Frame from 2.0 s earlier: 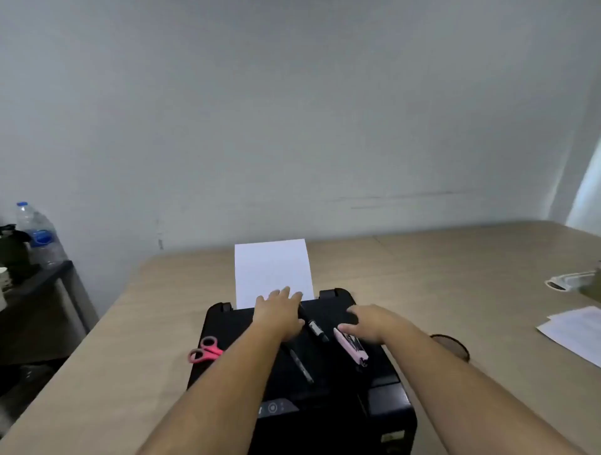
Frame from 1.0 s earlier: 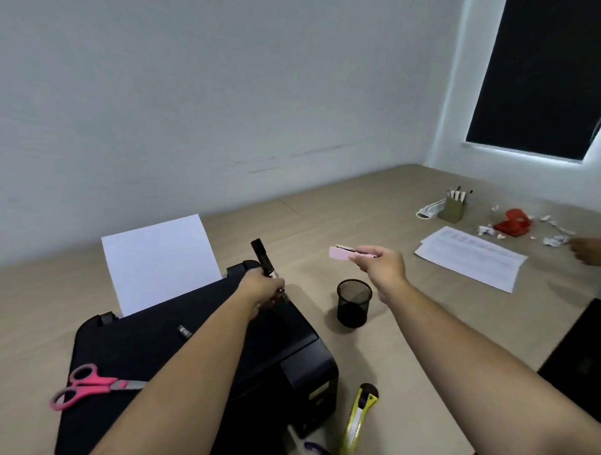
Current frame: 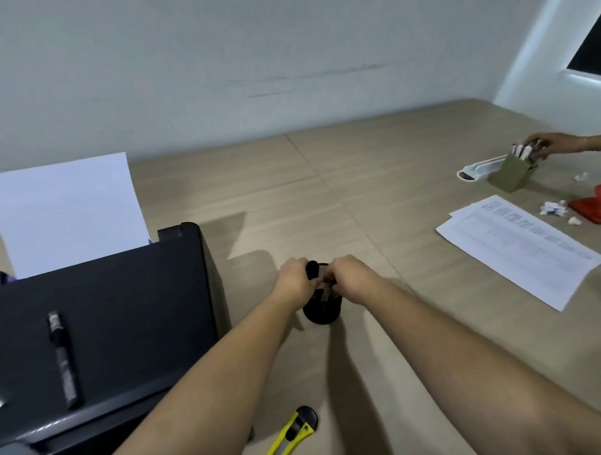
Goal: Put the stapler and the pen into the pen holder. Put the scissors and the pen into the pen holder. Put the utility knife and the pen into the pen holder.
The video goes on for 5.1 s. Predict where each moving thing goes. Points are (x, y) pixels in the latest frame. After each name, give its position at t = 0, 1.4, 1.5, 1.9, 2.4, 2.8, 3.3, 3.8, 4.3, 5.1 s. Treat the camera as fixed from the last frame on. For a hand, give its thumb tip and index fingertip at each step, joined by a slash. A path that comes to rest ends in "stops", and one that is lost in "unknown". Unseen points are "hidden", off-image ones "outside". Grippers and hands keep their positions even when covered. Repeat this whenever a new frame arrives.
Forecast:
pink-handled scissors: hidden outside outside (19, 245) (284, 242) (306, 269) (307, 261) stops
black pen: (63, 358) (83, 351) (79, 348) (178, 225) (338, 252) (336, 280) (338, 268) stops
yellow utility knife: (291, 434) (291, 434) (291, 434) (291, 434) (291, 434) (291, 434) (291, 434) (297, 420) (317, 445) (391, 310)
clear pen with dark blue cap: outside outside outside outside outside outside outside outside outside (303, 385)
left hand: (318, 279)/(308, 273) outside outside outside (259, 223)/(269, 227) (291, 253)/(295, 255) (294, 267)/(291, 251) outside outside (302, 383)/(294, 373)
right hand: (335, 285)/(328, 283) (59, 347)/(80, 339) (57, 341)/(69, 343) (173, 203)/(171, 212) (333, 251)/(331, 248) (332, 281)/(328, 279) (339, 277)/(344, 258) (295, 437)/(287, 408) outside (399, 293)/(398, 296)

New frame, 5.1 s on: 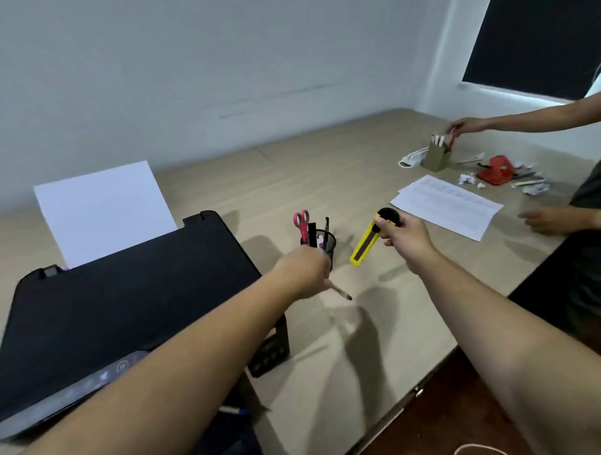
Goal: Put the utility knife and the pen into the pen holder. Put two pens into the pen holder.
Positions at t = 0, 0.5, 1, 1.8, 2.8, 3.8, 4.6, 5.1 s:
yellow utility knife: (372, 237) (339, 220) (327, 247) stops
clear pen with dark blue cap: (328, 282) (296, 222) (303, 239) stops
blue pen: hidden hidden hidden hidden outside (305, 225) (307, 242) (310, 240)
tan pen with blue ends: (225, 409) (225, 409) (225, 409) (225, 409) (211, 441) (335, 226) (333, 238) hidden
left hand: (327, 278)/(320, 278) (299, 214)/(298, 210) (306, 236)/(305, 240) (279, 216)/(279, 218) outside (304, 223)/(309, 228) (308, 250)/(299, 246) (301, 225)/(297, 225)
right hand: (376, 219)/(375, 222) (342, 201)/(342, 203) (328, 236)/(326, 236) (312, 209)/(317, 208) (180, 437)/(186, 438) (331, 222)/(329, 227) (333, 240)/(337, 239) (335, 215)/(338, 215)

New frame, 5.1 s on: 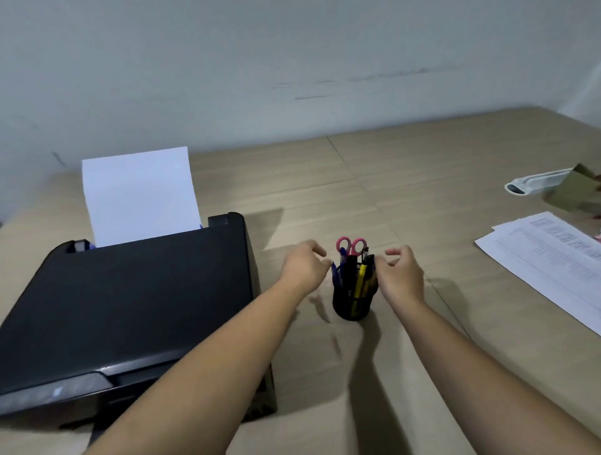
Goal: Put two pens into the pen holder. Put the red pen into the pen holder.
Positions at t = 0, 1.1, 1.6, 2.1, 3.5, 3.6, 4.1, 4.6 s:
red pen: hidden outside (3, 374) (337, 245) (368, 279) (346, 229) stops
red hole punch: hidden outside outside (213, 271) (349, 349) stops
black mesh pen holder: (354, 296) (354, 296) (354, 296) (354, 296) (354, 296) (353, 298) (344, 282) (333, 249)
left hand: (328, 259)/(325, 255) outside outside (212, 254)/(213, 248) (344, 293)/(329, 289) (341, 290)/(332, 286) (331, 272)/(325, 263) (320, 239)/(319, 232)
right hand: (378, 255)/(384, 255) outside outside (332, 214)/(325, 239) (364, 277)/(380, 265) (369, 277)/(389, 270) (361, 264)/(356, 266) (346, 231)/(341, 237)

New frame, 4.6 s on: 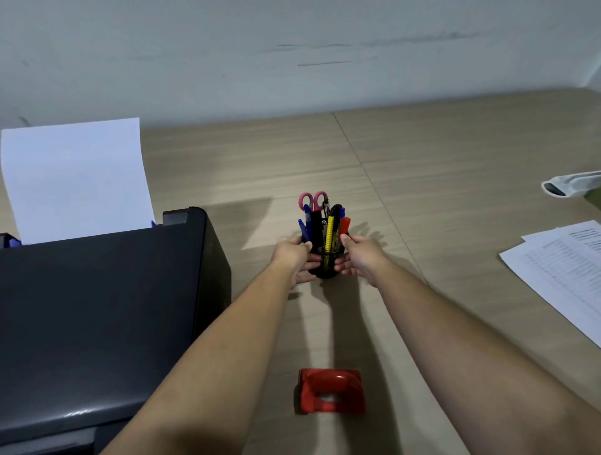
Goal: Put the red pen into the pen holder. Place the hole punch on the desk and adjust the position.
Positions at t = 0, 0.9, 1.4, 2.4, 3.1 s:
red hole punch: (332, 391) (336, 370) (337, 309) (322, 319) (322, 319)
left hand: (308, 245)/(309, 235) (315, 364)/(318, 361) (320, 309)/(324, 304) outside outside
right hand: (342, 236)/(336, 241) (351, 378)/(349, 370) (351, 310)/(349, 307) (157, 346)/(199, 300) (164, 334)/(197, 327)

